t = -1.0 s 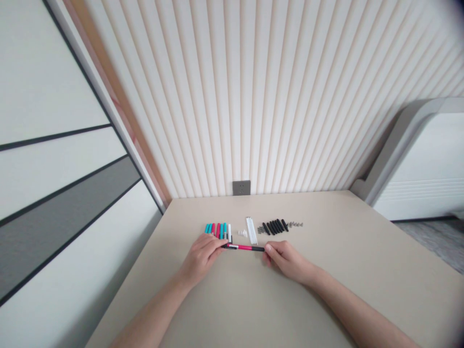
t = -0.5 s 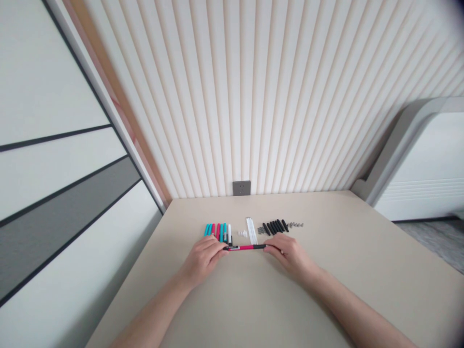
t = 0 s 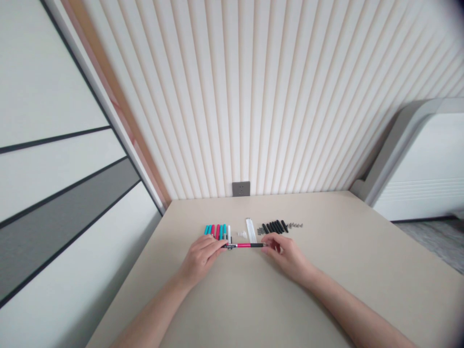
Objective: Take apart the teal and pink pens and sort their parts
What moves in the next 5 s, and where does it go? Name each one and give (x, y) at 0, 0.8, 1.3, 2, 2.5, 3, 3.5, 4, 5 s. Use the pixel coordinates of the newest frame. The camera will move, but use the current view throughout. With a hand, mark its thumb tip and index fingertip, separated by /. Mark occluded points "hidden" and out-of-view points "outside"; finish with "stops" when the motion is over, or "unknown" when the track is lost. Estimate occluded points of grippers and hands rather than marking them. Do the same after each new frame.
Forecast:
left hand: (223, 249)/(229, 243) (223, 250)/(228, 243) (223, 245)/(226, 240) (232, 250)/(231, 234) (248, 245)/(251, 245) (246, 246)/(250, 245) stops
right hand: (264, 248)/(262, 244) (264, 246)/(263, 246) (265, 242)/(267, 260) (265, 238)/(265, 254) (262, 240)/(264, 257) (261, 244)/(264, 258) (262, 245)/(258, 248) (262, 247)/(259, 252) (263, 241)/(260, 241)

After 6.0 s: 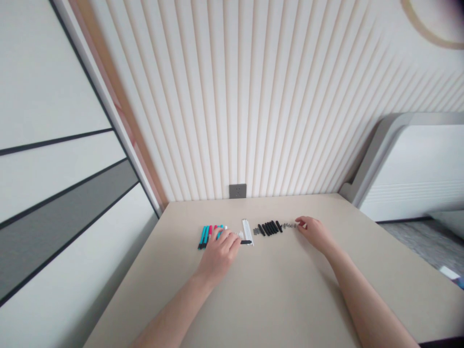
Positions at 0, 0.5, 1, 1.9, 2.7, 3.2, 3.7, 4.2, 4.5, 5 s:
pink pen barrel: hidden hidden hidden (245, 238) (242, 235) (240, 231) (238, 229) (242, 235) (241, 233) (243, 236)
black pen grip section: (246, 242) (245, 242) (255, 246) (262, 238) (261, 234) (265, 229) (273, 222) (266, 228) (270, 223) (266, 229)
left hand: (239, 244)/(241, 244) (239, 244)/(239, 245) (245, 248)/(249, 244) (232, 243)/(234, 237) (229, 239)/(233, 237) (227, 237)/(230, 233) (226, 235)/(228, 231) (231, 241)/(233, 237) (230, 240)/(233, 237) (233, 244)/(237, 239)
right hand: (300, 227)/(295, 222) (290, 219)/(286, 216) (253, 249)/(247, 248) (263, 240)/(257, 239) (263, 237)/(259, 232) (267, 233)/(264, 229) (279, 222)/(276, 219) (270, 230)/(268, 226) (276, 225)/(275, 218) (271, 230)/(268, 226)

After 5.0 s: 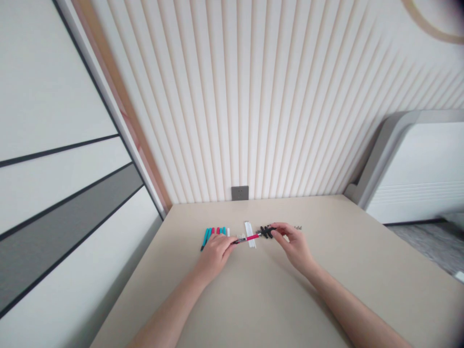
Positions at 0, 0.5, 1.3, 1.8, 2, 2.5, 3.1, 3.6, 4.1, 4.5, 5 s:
pink pen barrel: (246, 239) (245, 236) (244, 236) (242, 235) (241, 235) (239, 233) (236, 230) stops
black pen grip section: (268, 231) (274, 226) (275, 225) (268, 231) (269, 228) (275, 225) (276, 228) (277, 225) (274, 229) (272, 232) (267, 234)
left hand: (235, 246)/(239, 242) (233, 244)/(236, 241) (233, 243)/(236, 241) (230, 241)/(234, 238) (230, 241)/(233, 240) (229, 239)/(231, 237) (223, 235)/(226, 231) stops
right hand: (274, 233)/(271, 228) (280, 228)/(278, 222) (282, 226)/(280, 221) (275, 230)/(272, 227) (276, 231)/(273, 224) (282, 226)/(279, 220) (275, 230)/(275, 227) (276, 227)/(271, 221) (269, 229)/(267, 227) (271, 234)/(266, 230) (268, 237)/(264, 234)

